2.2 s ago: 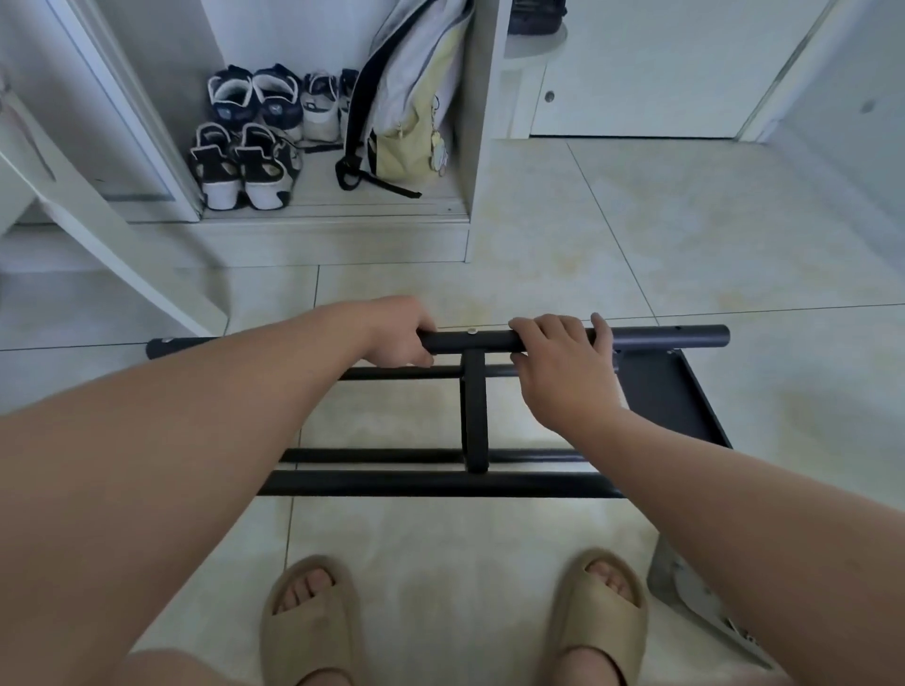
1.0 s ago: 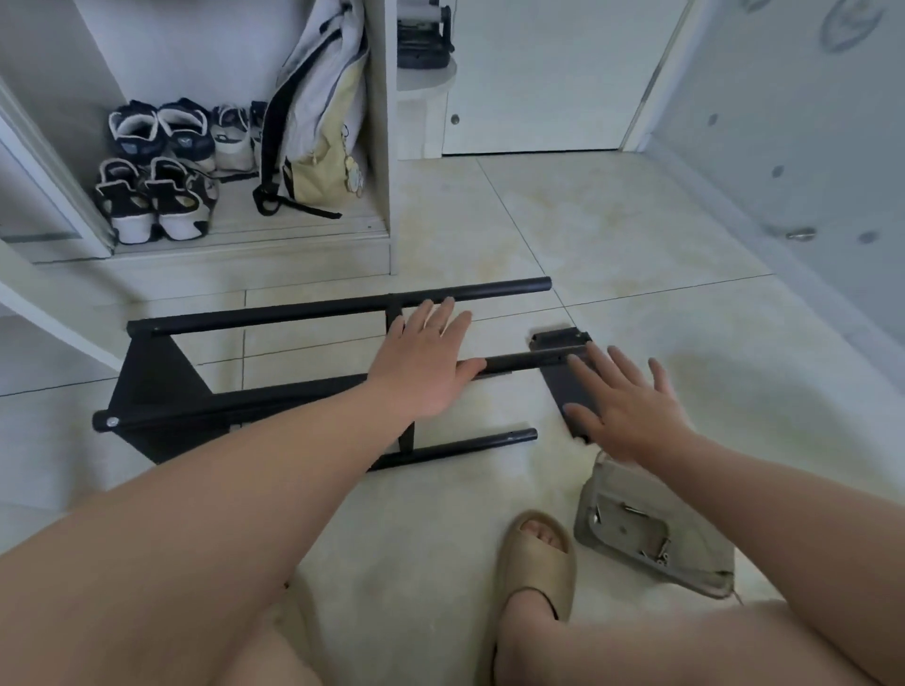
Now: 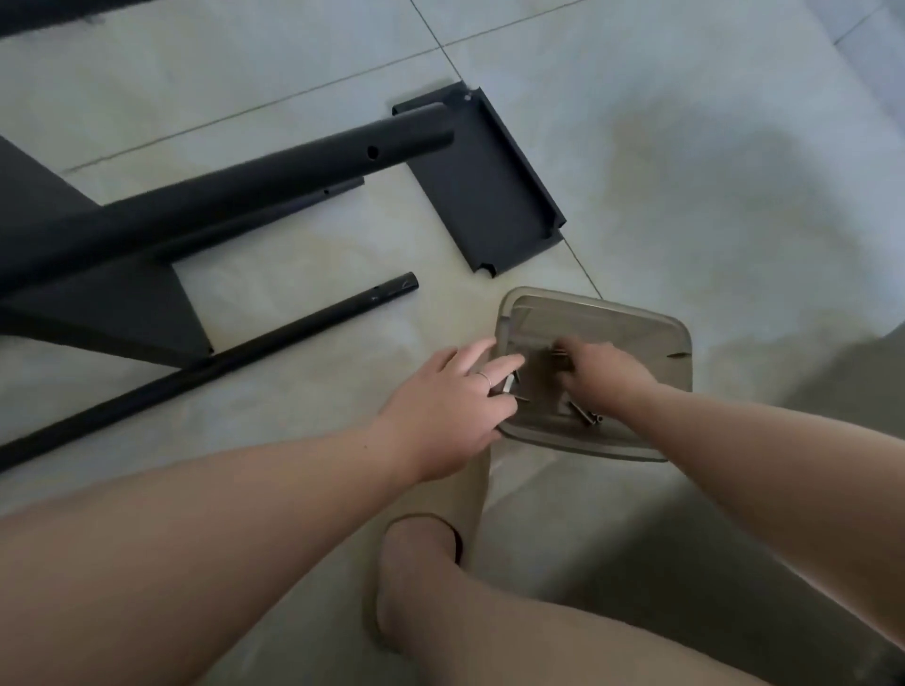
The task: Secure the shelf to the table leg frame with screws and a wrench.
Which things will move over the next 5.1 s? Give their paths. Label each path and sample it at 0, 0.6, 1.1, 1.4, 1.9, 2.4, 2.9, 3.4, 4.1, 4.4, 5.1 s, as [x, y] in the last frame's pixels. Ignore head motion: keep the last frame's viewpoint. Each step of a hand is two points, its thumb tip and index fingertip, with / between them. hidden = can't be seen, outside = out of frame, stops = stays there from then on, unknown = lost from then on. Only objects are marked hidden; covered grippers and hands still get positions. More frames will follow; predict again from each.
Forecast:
black metal table frame with shelves: [156, 255] [156, 255] [156, 255] [156, 255] [156, 255] [185, 262] [208, 276] [210, 284] [200, 288] [183, 292] [129, 272]
silver screw: hidden hidden [333, 244] outside outside outside outside outside outside outside outside
left hand: [499, 419]/[495, 406] [487, 423]/[502, 397] [165, 438]/[183, 431] outside outside outside outside outside outside outside [410, 244]/[424, 239]
right hand: [561, 376]/[557, 351] [568, 359]/[575, 357] [369, 244]/[379, 238] outside outside outside outside outside outside outside [602, 315]/[597, 192]

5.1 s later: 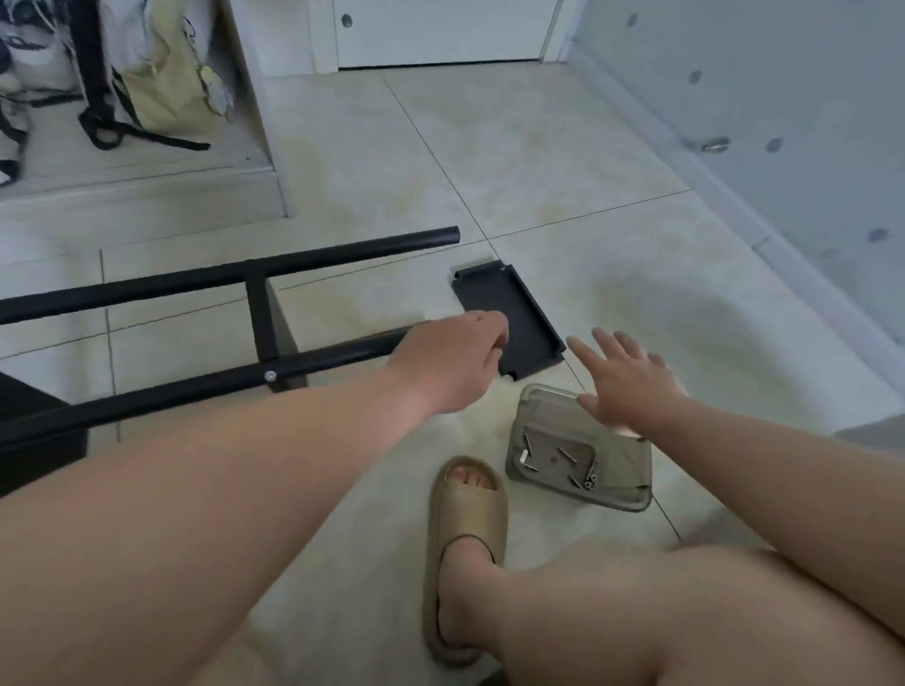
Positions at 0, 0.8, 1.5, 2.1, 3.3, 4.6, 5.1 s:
black metal table frame with shelves: [226, 371] [226, 371] [226, 371] [226, 371] [226, 371] [265, 412] [261, 407]
silver screw: [270, 376] [270, 376] [270, 376] [270, 376] [270, 376] [313, 430] [309, 430]
small silver wrench: [525, 457] [516, 448] [508, 442] [510, 442] hidden hidden hidden
left hand: [494, 342]/[497, 341] [516, 452]/[514, 452] [516, 449]/[515, 448] [517, 446]/[511, 442] [182, 311]/[211, 326] [301, 376]/[293, 415] [290, 409]/[252, 411]
right hand: [578, 392]/[573, 330] [528, 468]/[516, 460] [516, 460]/[516, 456] [543, 453]/[545, 450] [229, 293]/[213, 304] [307, 436]/[325, 375] [304, 435]/[278, 321]

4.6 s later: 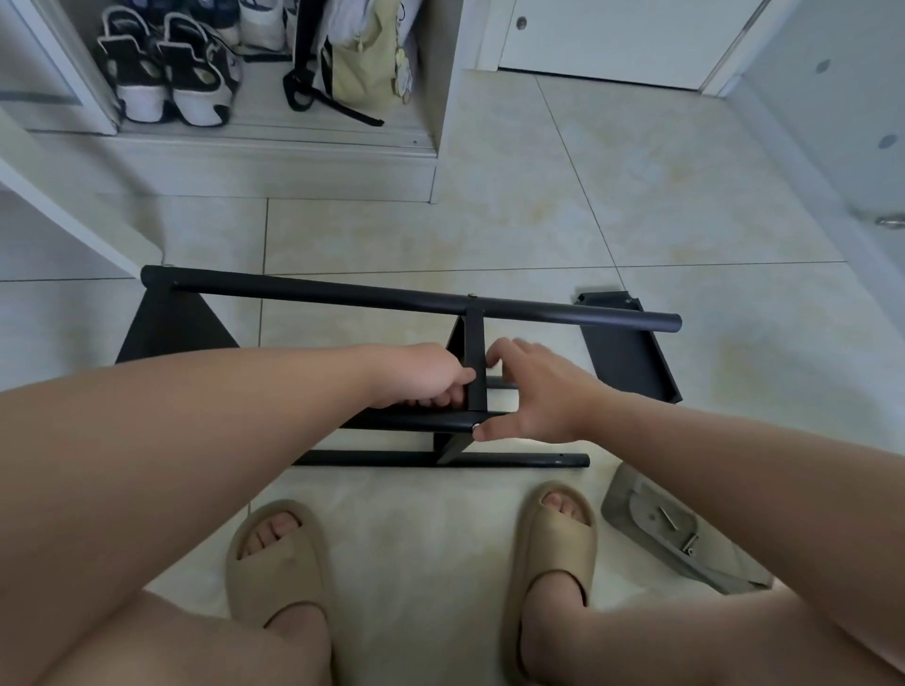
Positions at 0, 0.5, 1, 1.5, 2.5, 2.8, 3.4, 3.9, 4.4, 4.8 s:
left hand: [469, 370]/[457, 406] [455, 399]/[436, 395] [440, 388]/[463, 398] [453, 386]/[463, 394] [451, 407]/[465, 407] [458, 409]/[473, 416] [468, 404]/[471, 415] [467, 407]/[468, 414] stops
right hand: [473, 432]/[490, 375] [471, 430]/[462, 313] stops

